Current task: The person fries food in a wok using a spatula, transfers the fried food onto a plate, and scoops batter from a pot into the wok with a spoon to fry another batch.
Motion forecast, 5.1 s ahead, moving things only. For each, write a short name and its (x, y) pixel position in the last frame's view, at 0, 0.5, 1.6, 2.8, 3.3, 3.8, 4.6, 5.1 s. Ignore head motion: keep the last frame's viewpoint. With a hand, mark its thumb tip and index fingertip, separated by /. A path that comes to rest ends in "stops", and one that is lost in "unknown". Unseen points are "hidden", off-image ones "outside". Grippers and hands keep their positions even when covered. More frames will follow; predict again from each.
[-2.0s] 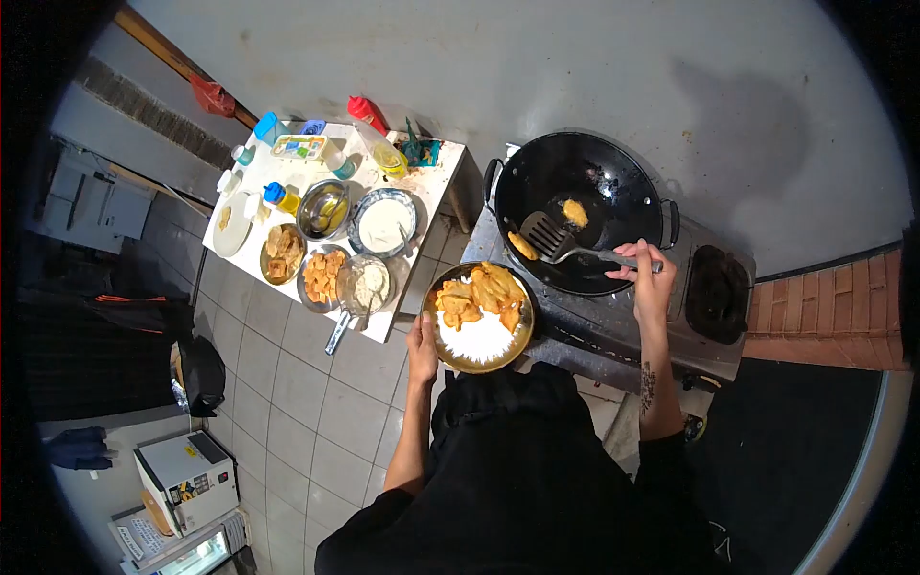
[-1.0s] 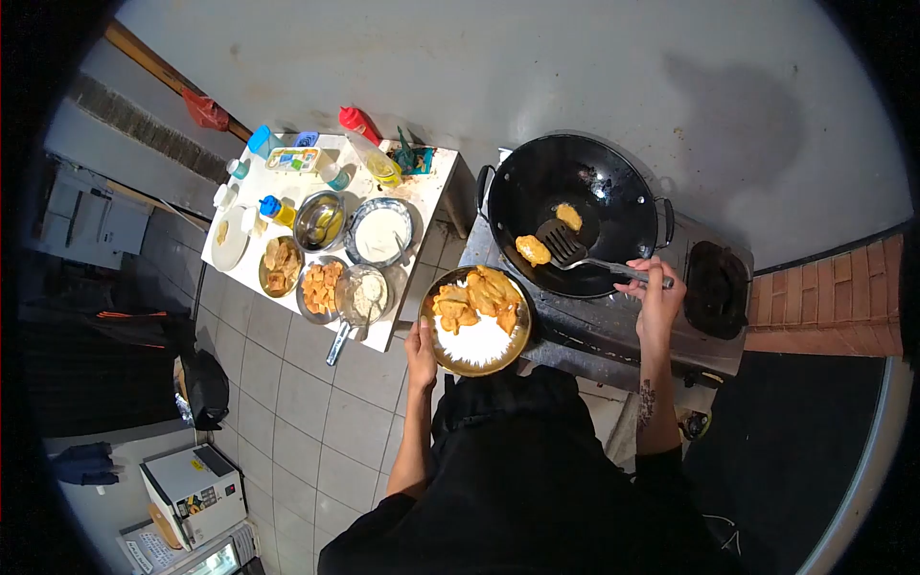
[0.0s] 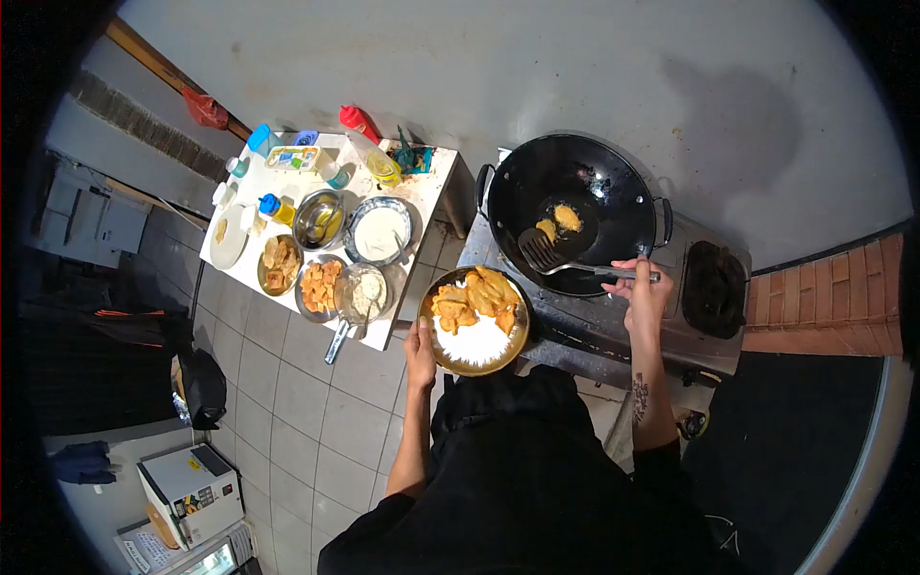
slotted metal spatula: (578, 266) (594, 246) (572, 262) (574, 258) (576, 259) stops
larger oval fried fritter: (546, 231) (543, 235) (523, 241) stops
right hand: (640, 256)/(624, 266) (651, 231)/(637, 243) (641, 235)/(623, 253) (648, 224)/(626, 249) (649, 226)/(627, 251) (652, 232)/(630, 255) stops

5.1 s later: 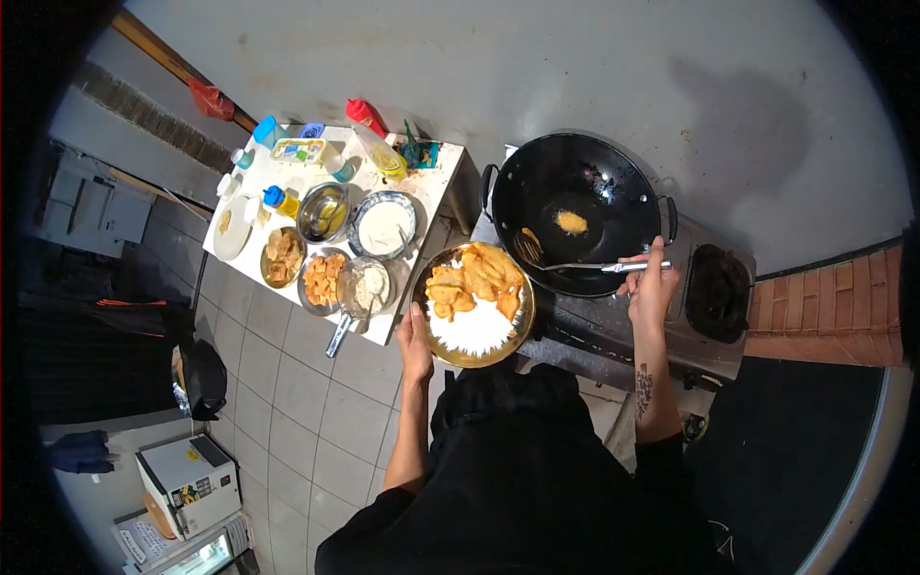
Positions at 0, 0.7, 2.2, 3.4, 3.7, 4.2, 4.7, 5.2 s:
slotted metal spatula: (581, 266) (580, 263) (588, 268) (593, 269) (632, 239) (616, 232) (591, 236) (583, 251)
larger oval fried fritter: (530, 243) (530, 242) (522, 251) (559, 230) (559, 230) (562, 225) (539, 230) (520, 240)
right hand: (660, 239)/(635, 262) (659, 228)/(633, 253) (671, 237)/(645, 261) (684, 236)/(652, 260) (702, 225)/(682, 238) (632, 242)/(634, 244) (618, 242)/(613, 243) (631, 266)/(618, 267)

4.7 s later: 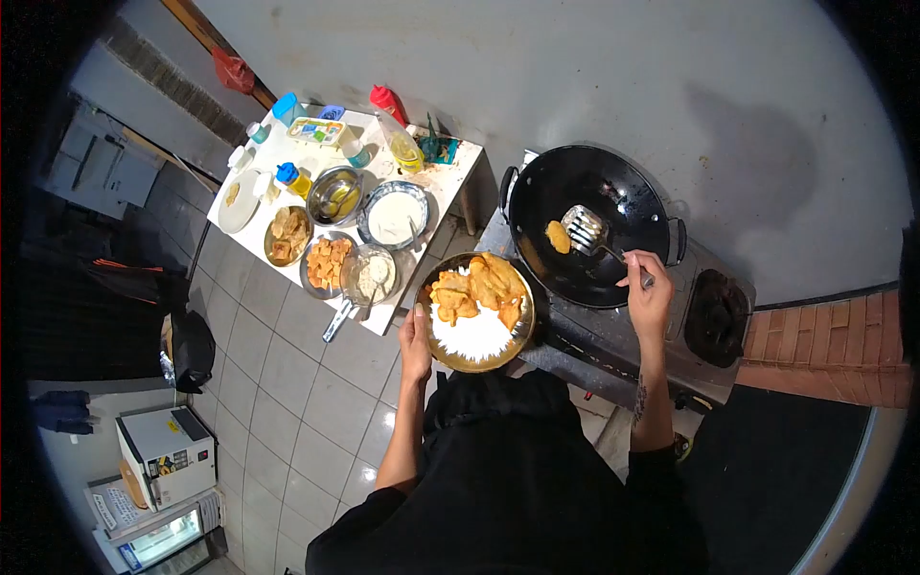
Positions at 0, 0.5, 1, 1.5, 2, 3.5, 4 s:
slotted metal spatula: (607, 249) (597, 262) (597, 274) (601, 277) (597, 261) (611, 287) (605, 307)
gold plate of fried food: (474, 312) (474, 313) (480, 331) (470, 352) (418, 341) (479, 338) (489, 342)
larger oval fried fritter: (558, 237) (539, 244) (539, 255) (544, 263) (543, 250) (573, 270) (571, 283)
left hand: (419, 307)/(434, 308) (418, 308)/(434, 308) (424, 336)/(438, 332) (417, 367)/(433, 367) (369, 359)/(381, 350) (426, 345)/(440, 339) (436, 350)/(449, 343)
right hand: (632, 257)/(627, 258) (642, 282)/(630, 282) (641, 283)/(627, 283) (645, 276)/(631, 281) (640, 260)/(626, 268) (641, 309)/(631, 307) (616, 348)/(615, 341)

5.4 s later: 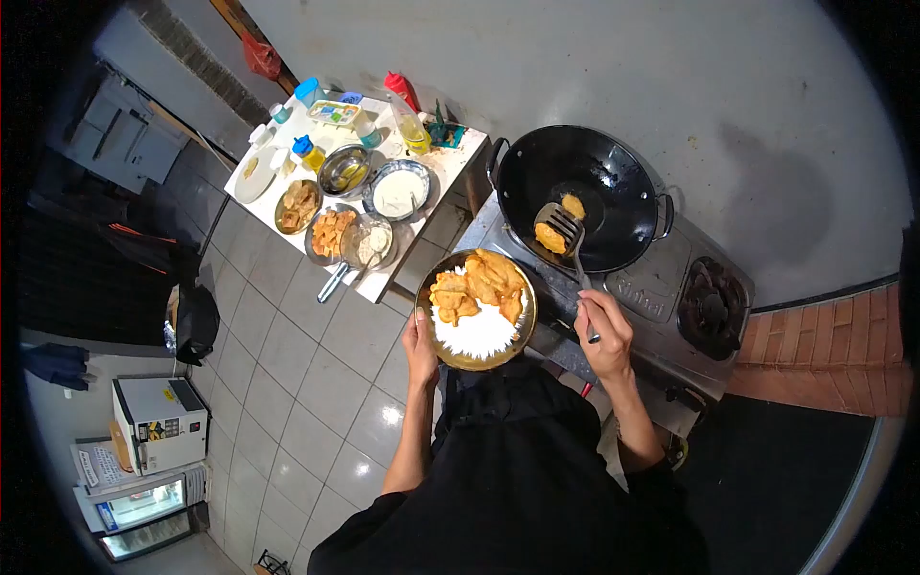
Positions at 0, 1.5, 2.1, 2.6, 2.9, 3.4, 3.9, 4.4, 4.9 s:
slotted metal spatula: (578, 262) (543, 288) (540, 303) (620, 264) (643, 239) (624, 213) (588, 224) (607, 223) (621, 211)
larger oval fried fritter: (549, 237) (497, 277) (492, 296) (493, 334) (490, 338) (487, 336) stops
smaller oval fried fritter: (574, 207) (574, 207) (574, 207) (574, 207) (574, 207) (574, 207) (533, 216) (567, 206) (567, 206)
right hand: (582, 308)/(585, 300) (587, 320)/(582, 320) (584, 353)/(582, 348) (675, 294)/(663, 297) (685, 251)/(677, 247) (640, 220)/(637, 217) (622, 238)/(616, 232) (640, 248)/(635, 242) (635, 219)/(634, 215)

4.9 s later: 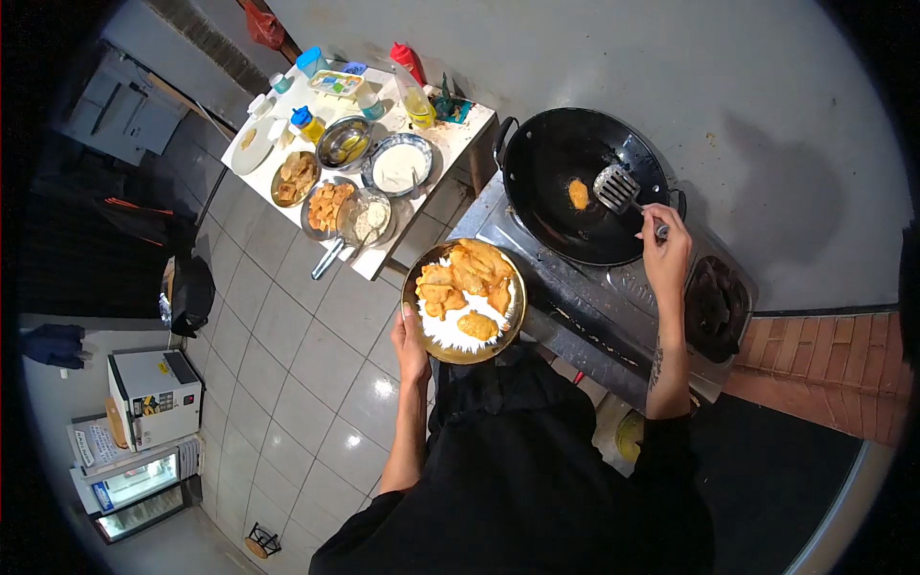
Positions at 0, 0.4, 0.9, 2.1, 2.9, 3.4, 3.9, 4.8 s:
slotted metal spatula: (634, 204) (632, 210) (610, 214) (615, 210) (614, 210) (639, 197) (614, 201) (629, 214)
right hand: (648, 214)/(648, 209) (658, 210)/(651, 213) (641, 211)/(632, 222) (656, 199)/(644, 210) (643, 198)/(651, 220) (667, 192)/(661, 194) (647, 198)/(640, 197) (650, 217)/(646, 215)

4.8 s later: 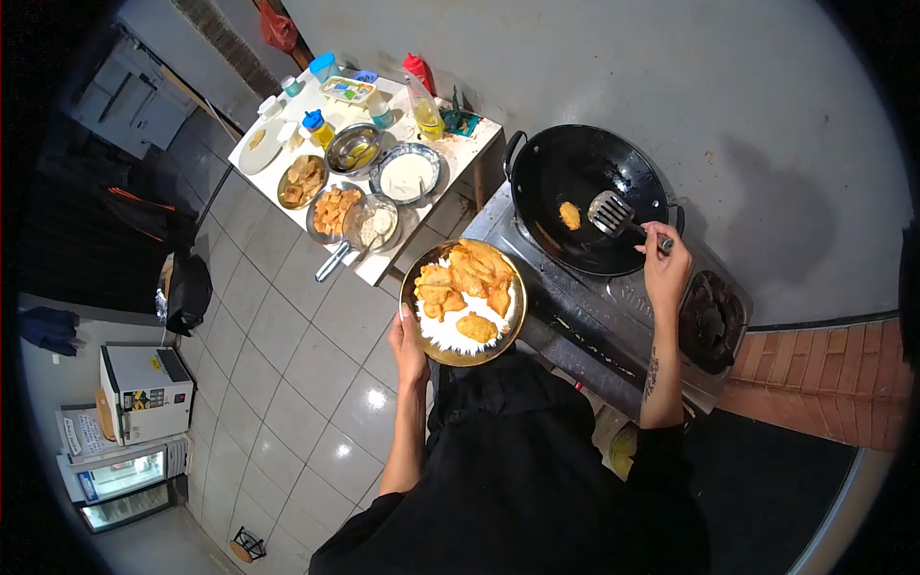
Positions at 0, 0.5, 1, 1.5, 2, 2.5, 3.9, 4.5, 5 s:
slotted metal spatula: (631, 226) (611, 222) (627, 232) (610, 225) (603, 241) stops
gold plate of fried food: (463, 302) (462, 303) (461, 305) (462, 305) (461, 303) (468, 304) (500, 288) stops
larger oval fried fritter: (477, 328) (476, 329) (474, 331) (475, 331) (474, 329) (481, 330) (507, 314) stops
smaller oval fried fritter: (569, 216) (552, 210) (575, 212) (567, 215) (551, 228) stops
left hand: (405, 309)/(420, 301) (404, 310)/(420, 303) (403, 312)/(419, 306) (402, 312)/(418, 306) (403, 310)/(421, 307) (410, 309)/(426, 306) (442, 284)/(455, 281) stops
right hand: (651, 229)/(648, 227) (641, 225)/(635, 221) (669, 220)/(658, 225) (661, 208)/(644, 220) (661, 221)/(644, 233) (659, 220)/(642, 234) (659, 216)/(638, 233) stops

